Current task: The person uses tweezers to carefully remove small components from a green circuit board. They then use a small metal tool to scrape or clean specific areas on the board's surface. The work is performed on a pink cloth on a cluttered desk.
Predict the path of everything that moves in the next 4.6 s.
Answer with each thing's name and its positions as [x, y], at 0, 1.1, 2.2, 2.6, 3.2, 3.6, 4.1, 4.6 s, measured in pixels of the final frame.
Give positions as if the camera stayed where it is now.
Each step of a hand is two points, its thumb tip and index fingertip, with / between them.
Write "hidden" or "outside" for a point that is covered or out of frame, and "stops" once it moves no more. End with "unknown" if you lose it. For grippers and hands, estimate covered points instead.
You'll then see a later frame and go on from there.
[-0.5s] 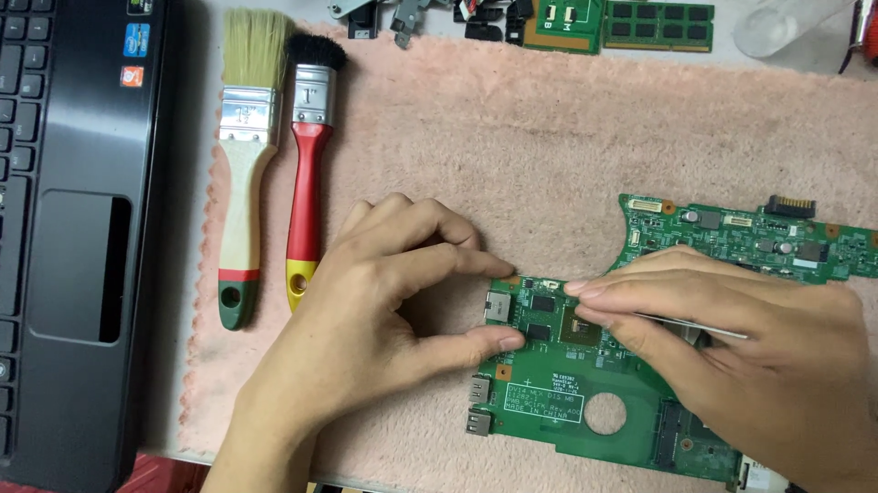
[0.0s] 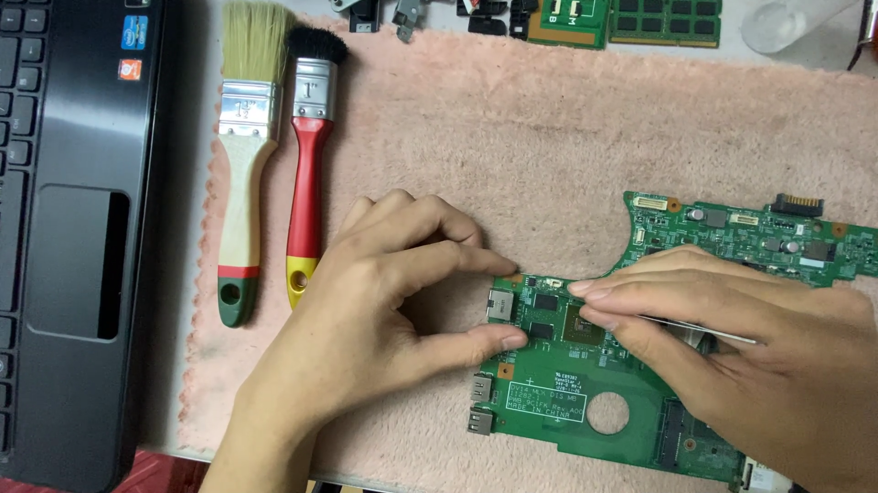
metal tweezers: [675, 322] [688, 322] [689, 322] [705, 309] [698, 346] [813, 366] [798, 392] [673, 402]
right hand: [605, 308]/[579, 300] [617, 304]/[587, 298] [608, 308]/[595, 296] [622, 297]/[605, 296] [669, 352]/[662, 338] [752, 358]/[768, 351] [721, 371]/[736, 343] [629, 391]/[626, 374]

